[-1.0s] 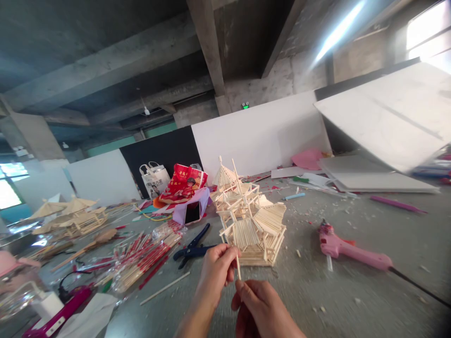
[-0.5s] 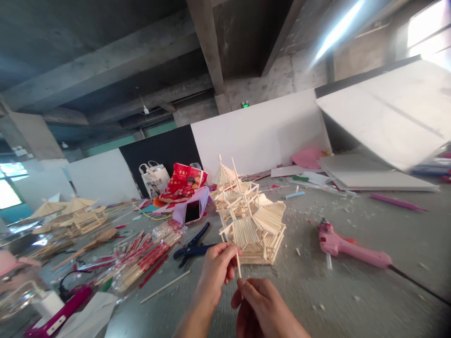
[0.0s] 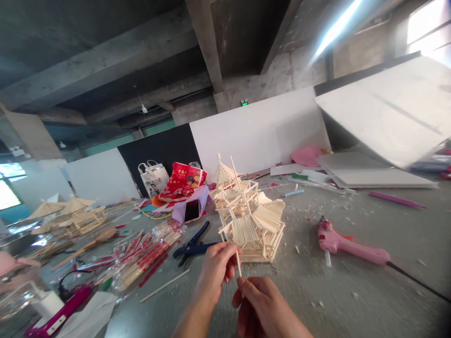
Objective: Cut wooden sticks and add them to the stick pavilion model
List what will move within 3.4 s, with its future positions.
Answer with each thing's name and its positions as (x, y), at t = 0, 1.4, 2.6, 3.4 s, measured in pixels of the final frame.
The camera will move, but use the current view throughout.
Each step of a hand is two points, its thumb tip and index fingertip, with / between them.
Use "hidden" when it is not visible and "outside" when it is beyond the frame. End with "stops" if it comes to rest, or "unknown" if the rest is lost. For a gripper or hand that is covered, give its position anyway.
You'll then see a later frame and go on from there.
thin wooden stick: (239, 264) (239, 264) (213, 257) (121, 298)
left hand: (238, 244)/(243, 252) (236, 245)/(243, 252) (211, 261)/(218, 265) (111, 316)/(123, 320)
right hand: (237, 270)/(232, 299) (237, 267)/(231, 301) (213, 303)/(215, 336) unknown

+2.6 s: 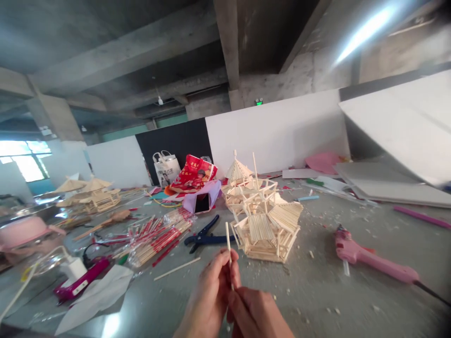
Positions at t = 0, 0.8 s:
thin wooden stick: (229, 248) (140, 273)
left hand: (228, 251)/(235, 256) (132, 287)/(141, 293)

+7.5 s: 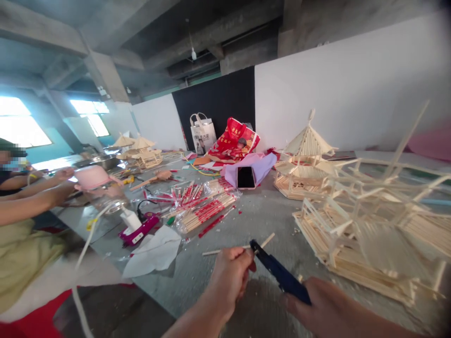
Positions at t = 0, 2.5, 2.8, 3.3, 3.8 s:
thin wooden stick: (252, 253) (277, 229) (253, 247) (286, 264) (370, 265)
dark blue cutting pliers: (278, 271) (301, 316) (280, 265) (278, 288) (330, 298)
left hand: (253, 249)/(254, 270) (278, 235)/(273, 242) (259, 250)/(253, 244) (289, 260)/(288, 266) (376, 257)/(353, 254)
right hand: (288, 299)/(304, 319) outside/(330, 326) (283, 284)/(294, 262) (295, 318)/(291, 289) (380, 323)/(370, 335)

